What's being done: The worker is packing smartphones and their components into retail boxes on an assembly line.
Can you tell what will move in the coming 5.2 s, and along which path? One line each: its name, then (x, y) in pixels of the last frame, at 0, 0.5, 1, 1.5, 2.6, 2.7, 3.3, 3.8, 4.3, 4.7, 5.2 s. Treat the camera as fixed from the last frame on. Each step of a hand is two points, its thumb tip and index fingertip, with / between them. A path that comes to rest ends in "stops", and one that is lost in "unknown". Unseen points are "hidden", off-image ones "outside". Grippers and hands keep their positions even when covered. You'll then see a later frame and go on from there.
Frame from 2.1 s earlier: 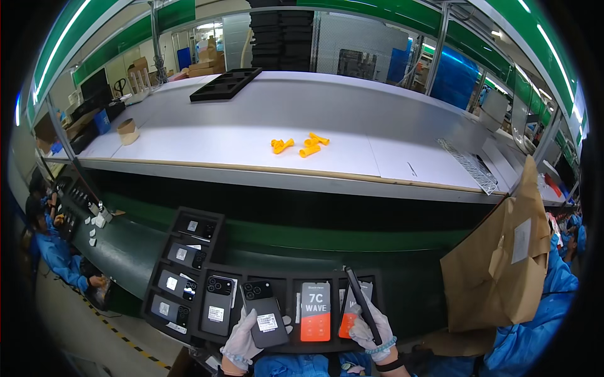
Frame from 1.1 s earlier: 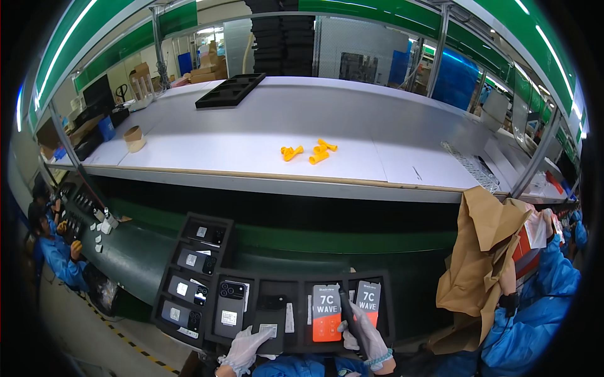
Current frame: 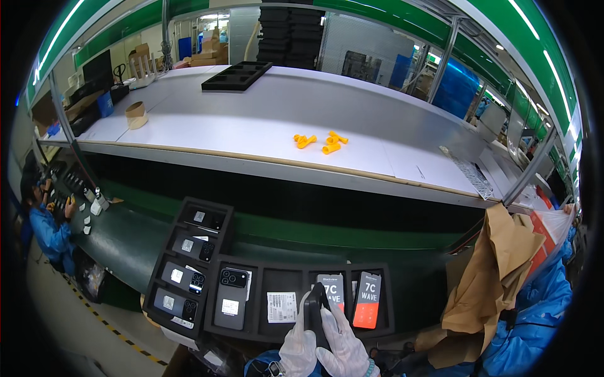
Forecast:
dark smartphone with 7C WAVE screen film: (311, 316) (307, 312) (302, 314) (321, 302) (304, 299) (303, 300) (289, 301) (300, 321) (284, 320) (278, 299) (285, 302)
black phone case: (320, 307) (312, 307) (305, 311) hidden hidden hidden hidden hidden hidden hidden hidden
left hand: (321, 327)/(322, 316) (311, 320)/(332, 318) (271, 290)/(303, 295) (312, 320)/(305, 300) (301, 308)/(273, 297) (301, 309)/(276, 298) (284, 310)/(261, 302) (309, 339)/(293, 320) (284, 331)/(264, 319) (272, 290)/(264, 290) (272, 293)/(258, 287)
right hand: (318, 350)/(325, 311) (315, 354)/(315, 315) (310, 357)/(313, 317) (361, 322)/(346, 316) (314, 349)/(321, 330) (315, 347)/(321, 330) (320, 336)/(307, 332) (339, 335)/(349, 311) (341, 328)/(335, 319) (363, 314)/(365, 298) (349, 311)/(354, 291)

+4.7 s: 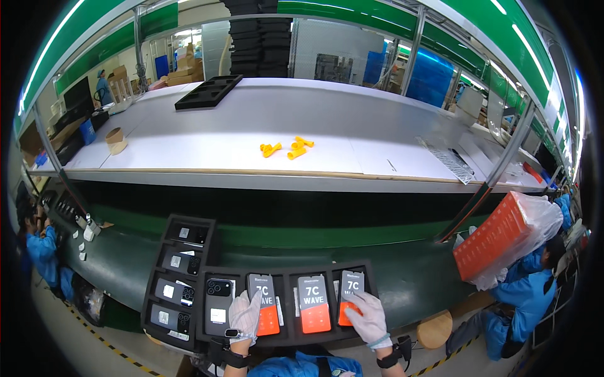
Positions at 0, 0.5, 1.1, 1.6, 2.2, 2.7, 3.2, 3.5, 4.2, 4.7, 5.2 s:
bunch of black phone cases: hidden hidden hidden hidden hidden outside outside outside outside (408, 305) (376, 294)
left hand: (257, 296)/(250, 297) (256, 299)/(243, 294) (295, 369)/(301, 364) outside outside outside outside outside outside outside/(295, 369) unknown
right hand: (349, 312)/(349, 297) (336, 311)/(338, 290) (274, 371)/(253, 358) outside outside outside outside outside outside (409, 301)/(414, 291) (372, 292)/(385, 282)

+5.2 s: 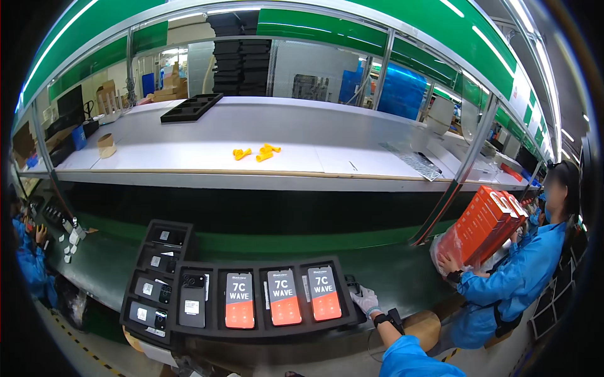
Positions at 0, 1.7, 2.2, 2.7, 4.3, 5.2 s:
right hand: (350, 295)/(363, 286) outside outside outside outside outside

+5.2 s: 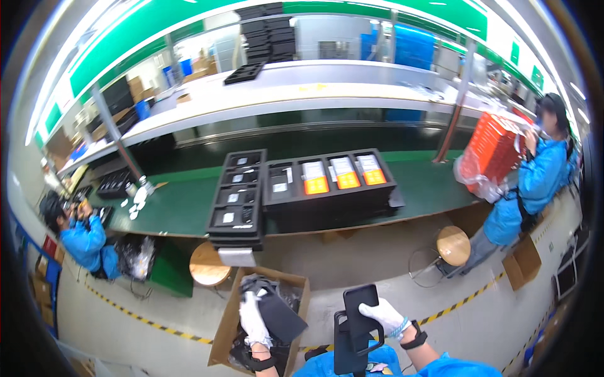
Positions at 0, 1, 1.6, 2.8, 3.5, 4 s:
bunch of black phone cases: (354, 325) (426, 204) (419, 177) hidden hidden hidden
black phone case: hidden hidden hidden (397, 187) (401, 166) (357, 162)
left hand: (252, 298)/(258, 296) (396, 232)/(395, 233) (411, 192)/(404, 200) (290, 193)/(273, 188) (295, 199)/(265, 191) (292, 199)/(268, 193)
right hand: (357, 307)/(350, 303) (438, 200)/(436, 191) (422, 200)/(433, 190) (398, 201)/(401, 182) (413, 156)/(399, 152) (373, 154)/(351, 156)

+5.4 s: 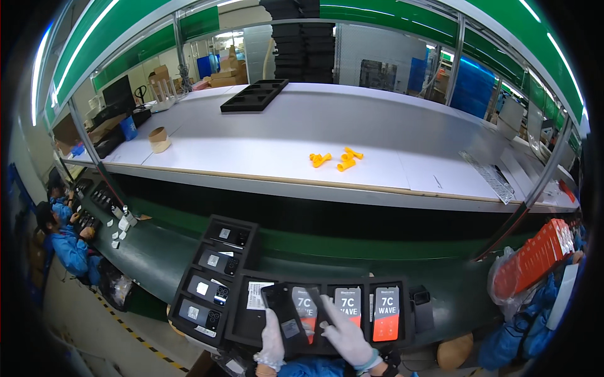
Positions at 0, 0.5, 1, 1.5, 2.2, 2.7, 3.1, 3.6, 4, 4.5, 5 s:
dark smartphone with 7C WAVE screen film: (285, 318) (301, 314) (305, 313) (310, 312) (312, 310) (331, 305) (299, 299) (286, 311) (261, 302) (261, 306) (260, 308)
left hand: (264, 309)/(293, 311) (309, 326)/(308, 311) (314, 339)/(311, 319) (320, 339)/(318, 319) (290, 309)/(325, 297) (337, 329)/(335, 318) (319, 321)/(313, 308) (309, 330)/(300, 325) (264, 320)/(264, 319) (250, 305)/(238, 298) (184, 309)/(173, 306)
right hand: (324, 327)/(326, 306) (307, 334)/(315, 300) (311, 340)/(314, 304) (313, 347)/(314, 311) (309, 360)/(316, 329) (384, 300)/(358, 294) (364, 310)/(340, 305) (314, 340)/(314, 332) (324, 339)/(309, 340) (416, 312)/(405, 313) (393, 308)/(385, 311)

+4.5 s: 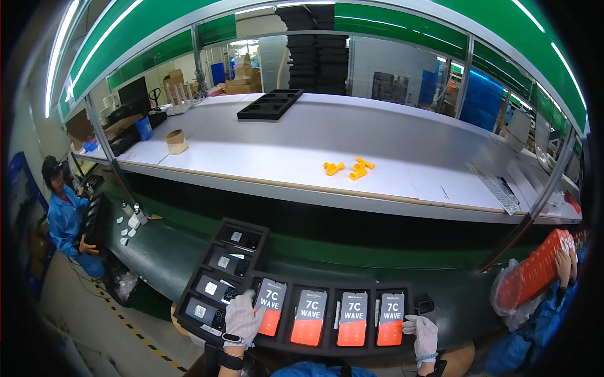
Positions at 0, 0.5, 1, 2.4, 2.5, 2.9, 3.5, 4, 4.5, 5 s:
black foam tray of phones: (223, 276) (226, 279) (216, 279) (330, 314) stops
dark smartphone with white sticker: (206, 314) (209, 316) (195, 311) (398, 320) (399, 320) (407, 314) (407, 314) (395, 320) (372, 334) (375, 338)
white barcode label: hidden hidden hidden (412, 305) (412, 305) (412, 302) (412, 302) (401, 304) (390, 307) (392, 304)
left hand: (257, 306)/(246, 298) (189, 309)/(178, 305) (171, 306)/(165, 308) (281, 338)/(287, 359) (282, 340)/(286, 362) (356, 339)/(356, 337) (400, 330)/(376, 303) (383, 318)/(369, 316) (342, 331)/(361, 322) (351, 333)/(367, 329)
right hand: (419, 318)/(409, 318) (397, 313)/(390, 316) (241, 345)/(233, 345) (404, 292)/(400, 281) (403, 293)/(400, 280) (432, 301)/(439, 289) (429, 302)/(434, 291) (397, 310)/(398, 292) (392, 318)/(394, 294) (398, 302)/(401, 300)

